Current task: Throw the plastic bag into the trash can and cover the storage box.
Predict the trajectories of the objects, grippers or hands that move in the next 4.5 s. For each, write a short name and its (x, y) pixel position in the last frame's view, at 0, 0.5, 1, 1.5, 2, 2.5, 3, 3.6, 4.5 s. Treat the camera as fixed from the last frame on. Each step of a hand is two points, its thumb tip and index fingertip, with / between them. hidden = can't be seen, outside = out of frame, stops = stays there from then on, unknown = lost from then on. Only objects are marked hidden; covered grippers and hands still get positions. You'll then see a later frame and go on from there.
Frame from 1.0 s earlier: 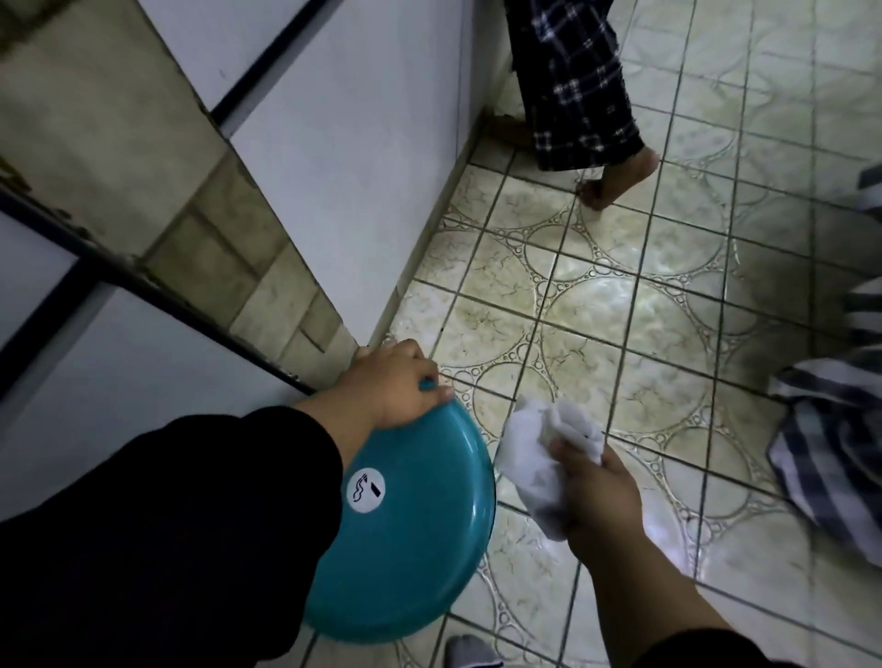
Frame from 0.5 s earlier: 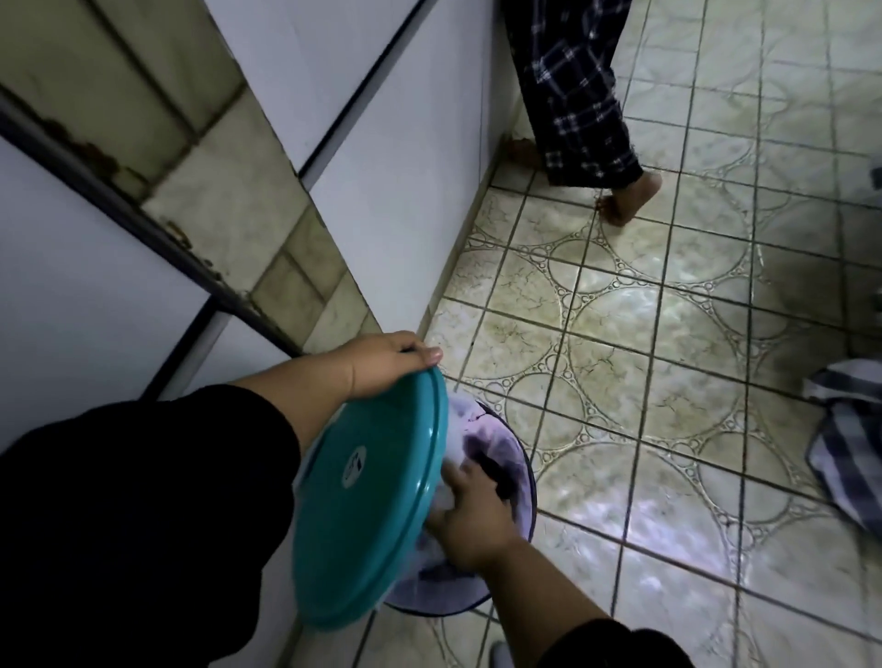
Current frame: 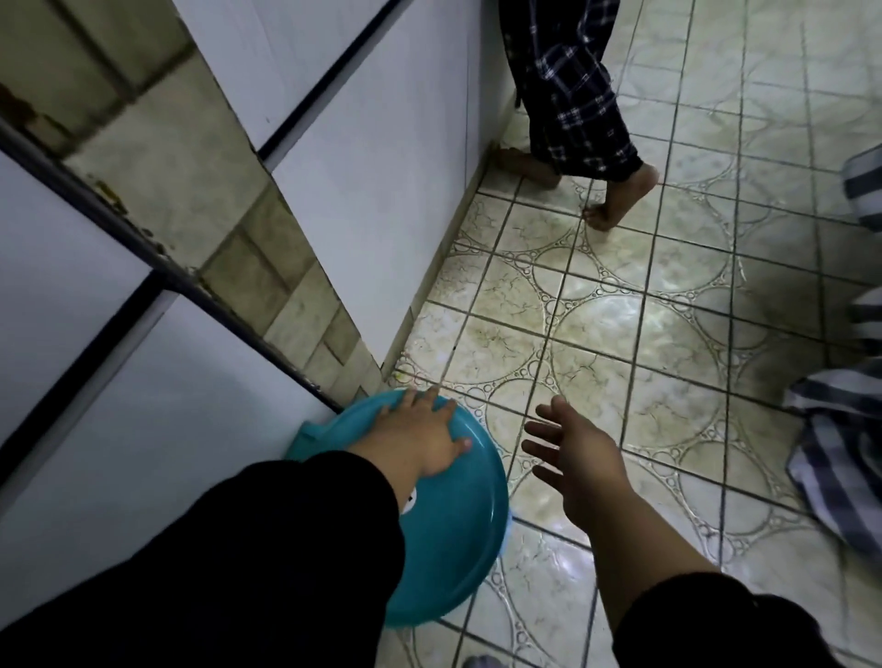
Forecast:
round teal trash can lid: (420, 510) (203, 514) hidden hidden hidden hidden hidden hidden hidden
left hand: (470, 435)/(453, 395) outside unknown
right hand: (552, 398)/(532, 410) outside unknown

